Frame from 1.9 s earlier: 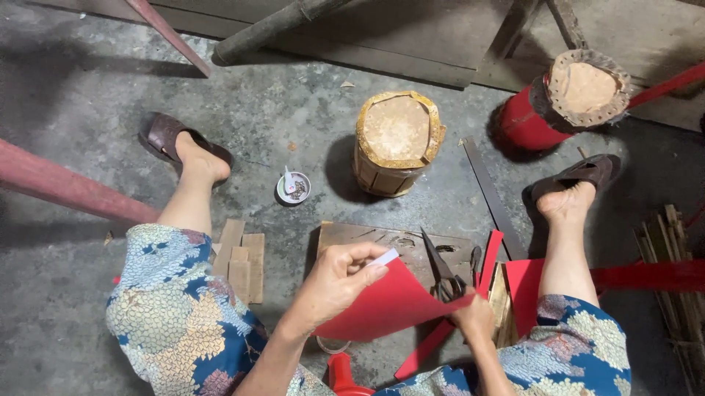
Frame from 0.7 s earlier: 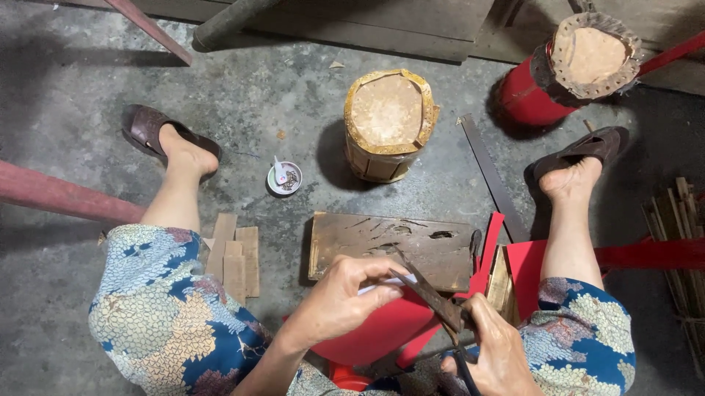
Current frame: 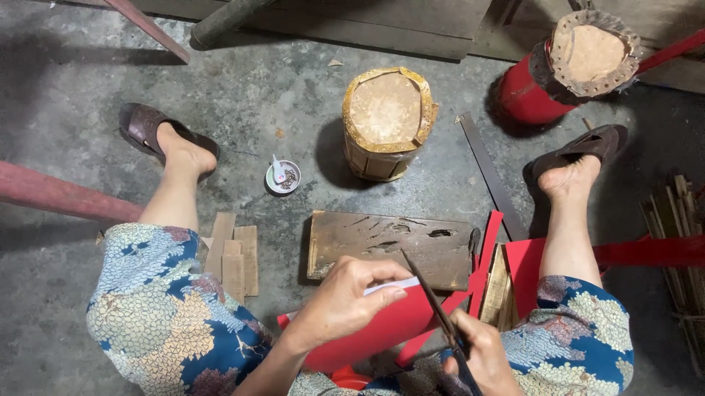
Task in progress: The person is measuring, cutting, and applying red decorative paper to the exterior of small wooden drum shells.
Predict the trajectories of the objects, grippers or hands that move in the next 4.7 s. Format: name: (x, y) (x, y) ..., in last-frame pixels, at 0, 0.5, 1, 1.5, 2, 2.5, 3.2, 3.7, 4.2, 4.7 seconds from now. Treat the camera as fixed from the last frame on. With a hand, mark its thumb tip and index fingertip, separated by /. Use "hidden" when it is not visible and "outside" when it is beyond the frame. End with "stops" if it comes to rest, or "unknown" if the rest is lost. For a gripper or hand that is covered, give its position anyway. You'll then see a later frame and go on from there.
red paper sheet with taped edge: (380, 326) (389, 322) (377, 316) (384, 286) (416, 281) (421, 270) (411, 285) (389, 284) (404, 306) (403, 298)
black metal scissors: (446, 324) (444, 320) (459, 261) (432, 245) (425, 241) stops
white tape backing strip: (394, 285) (392, 288) (380, 267) (373, 255) (402, 263) (424, 238) (439, 230) (427, 266) stops
left hand: (400, 294)/(414, 286) (398, 297)/(411, 289) (390, 276)/(403, 266) (383, 264)/(393, 252) (408, 269)/(418, 261) (348, 240)/(373, 253) (370, 250)/(382, 243) (387, 283)/(399, 255) (398, 288)/(412, 265) (401, 288)/(415, 267)
right hand: (440, 362)/(452, 342) (430, 365)/(462, 339) (443, 279)/(468, 289) (442, 277)/(453, 274) (434, 284)/(437, 244) (489, 240)/(485, 237) (494, 256)/(491, 261) (455, 274)/(454, 252) (422, 277)/(419, 264) (425, 276)/(421, 266)

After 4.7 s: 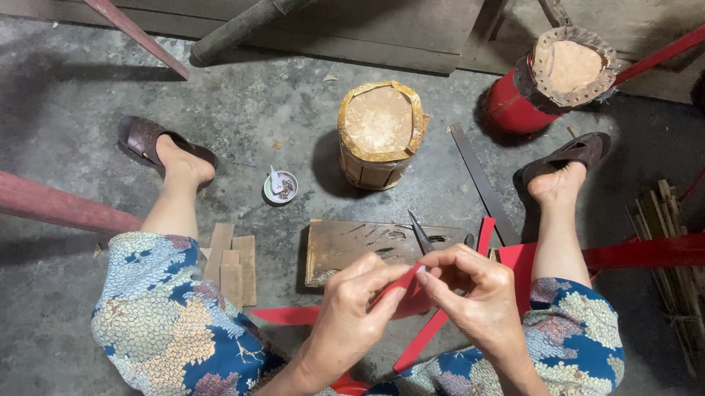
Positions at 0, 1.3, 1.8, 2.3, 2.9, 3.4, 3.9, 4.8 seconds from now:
red paper sheet with taped edge: (403, 300) (406, 308) (405, 308) (406, 308) (405, 310) (304, 346) stops

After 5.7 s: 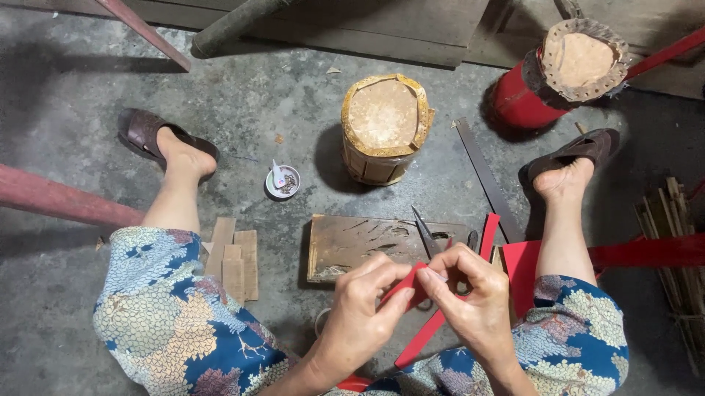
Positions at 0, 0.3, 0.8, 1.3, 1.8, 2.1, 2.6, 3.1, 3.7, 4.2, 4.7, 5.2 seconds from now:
red paper sheet with taped edge: (405, 290) (407, 295) (408, 299) (401, 284) (429, 285) (431, 300) (426, 297) (437, 243) (342, 222) (346, 242) (333, 225) (335, 186)
white tape backing strip: hidden hidden (423, 265) (408, 254) (404, 275) (401, 289) (395, 316) (411, 315) (412, 296) (426, 259) (422, 257) (411, 306)
left hand: (411, 291)/(418, 280) (415, 293)/(421, 286) (383, 269)/(386, 275) (346, 263)/(349, 260) (413, 280)/(414, 279) (414, 285)/(413, 275) (399, 284)/(400, 293) (408, 287)/(410, 291) (395, 277)/(399, 275) (401, 284)/(401, 282) (409, 290)/(405, 287) (406, 289)/(403, 287)
right hand: (423, 277)/(428, 281) (430, 272)/(427, 284) (450, 276)/(448, 271) (478, 257)/(476, 257) (438, 283)/(436, 275) (450, 284)/(440, 273) (449, 285)/(436, 273) (430, 276)/(423, 270) (420, 309)/(424, 301) (426, 301)/(422, 285) (423, 303)/(419, 290) (416, 305)/(411, 287)

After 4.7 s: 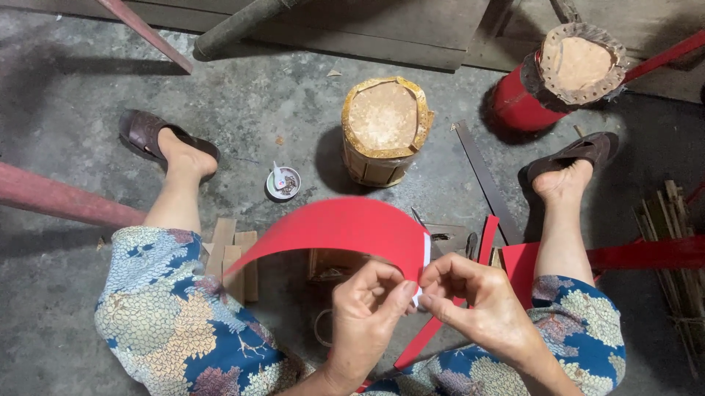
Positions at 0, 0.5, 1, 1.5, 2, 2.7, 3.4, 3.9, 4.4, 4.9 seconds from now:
red paper sheet with taped edge: (336, 227) (338, 187) (319, 228) (302, 262) (296, 262) (302, 229) (314, 180) (297, 242) (352, 239) (342, 234)
white tape backing strip: (425, 259) (414, 307) (418, 266) (393, 243) (385, 235) (404, 273) (424, 312) (412, 239) (422, 233) (423, 235)
left hand: (412, 292)/(408, 288) (409, 290)/(405, 289) (406, 294)/(408, 279) (410, 297)/(412, 287) (413, 299)/(415, 288) (411, 297)/(410, 290) (416, 301)/(415, 294) (413, 296)/(411, 281) (407, 290)/(406, 273) (409, 293)/(407, 276)
right hand: (425, 304)/(422, 292) (418, 306)/(414, 289) (427, 301)/(422, 294) (426, 301)/(419, 294) (425, 300)/(418, 291) (428, 309)/(422, 303) (428, 308)/(423, 306) (426, 298)/(426, 292) stops

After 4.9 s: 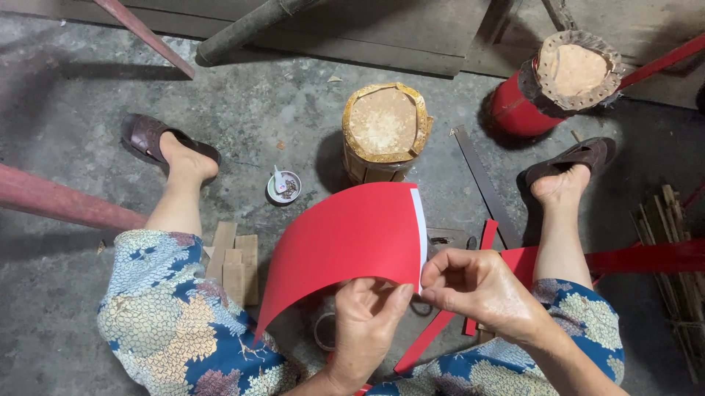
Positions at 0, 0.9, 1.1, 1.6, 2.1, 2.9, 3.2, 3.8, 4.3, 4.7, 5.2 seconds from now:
red paper sheet with taped edge: (342, 236) (342, 239) (347, 239) (344, 238) (355, 241) (355, 239) (355, 239) (353, 239) (365, 241) (377, 242) (385, 237)
white tape backing strip: (422, 236) (426, 239) (426, 240) (426, 241) (428, 226) (430, 230) (430, 229) (432, 229) (437, 252) (450, 260) (463, 240)
left hand: (409, 295)/(407, 277) (411, 296)/(411, 278) (412, 294)/(412, 279) (411, 292)/(409, 275) (412, 294)/(410, 277) (413, 293)/(410, 283) (415, 294)/(412, 279) (413, 292)/(411, 278) (409, 294)/(406, 283) (397, 293)/(397, 281) (375, 295)/(381, 278)
right hand: (427, 297)/(423, 289) (426, 301)/(425, 297) (428, 300)/(426, 298) (429, 300)/(422, 297) (427, 299)/(420, 296) (432, 298)/(425, 298) (429, 297)/(422, 298) (434, 297)/(429, 298) (446, 287)/(450, 285) (475, 260)/(474, 260) (490, 235)/(491, 236)

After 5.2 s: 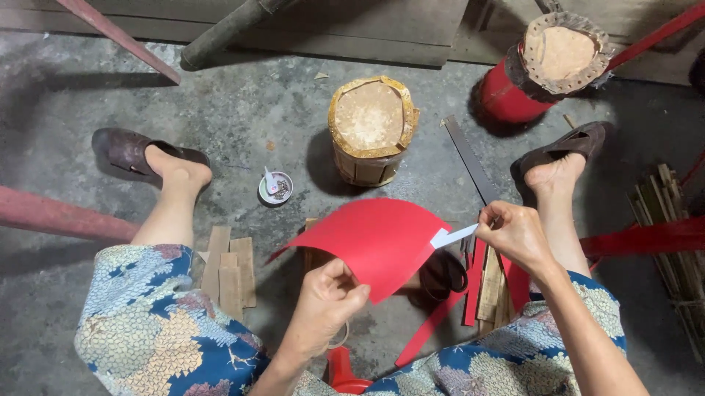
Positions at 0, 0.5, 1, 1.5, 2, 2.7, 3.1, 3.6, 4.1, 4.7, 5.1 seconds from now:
red paper sheet with taped edge: (369, 239) (348, 220) (329, 235) (328, 242) stops
black metal scissors: (441, 273) (441, 273) (441, 273) (441, 273) (441, 273) (445, 255) (441, 253) (473, 222) (440, 192) stops
plain red paper sheet: (515, 284) (515, 284) (515, 284) (525, 239) (506, 152) (628, 229) (689, 219) (692, 163) (630, 151) (609, 171) (470, 267)
white tape backing strip: (455, 235) (479, 206) (479, 196) stops
left hand: (365, 296)/(370, 279) (355, 284)/(356, 267) (374, 273)/(373, 274) (375, 283)/(375, 282) (379, 288)/(380, 289) (432, 302)/(455, 274) (437, 297)/(470, 257) (461, 228)/(478, 231) (445, 205)/(447, 205) (483, 216)/(489, 208) (415, 267)/(427, 242)
right hand: (483, 229)/(484, 229) (495, 215)/(498, 218) (520, 239)/(515, 232) (502, 253)/(530, 255) (518, 218)/(518, 213) (630, 272)/(615, 287) (645, 281)/(642, 272) (646, 281)/(652, 266) (603, 273)/(602, 254) (469, 272)/(470, 251) (463, 247)/(463, 229)

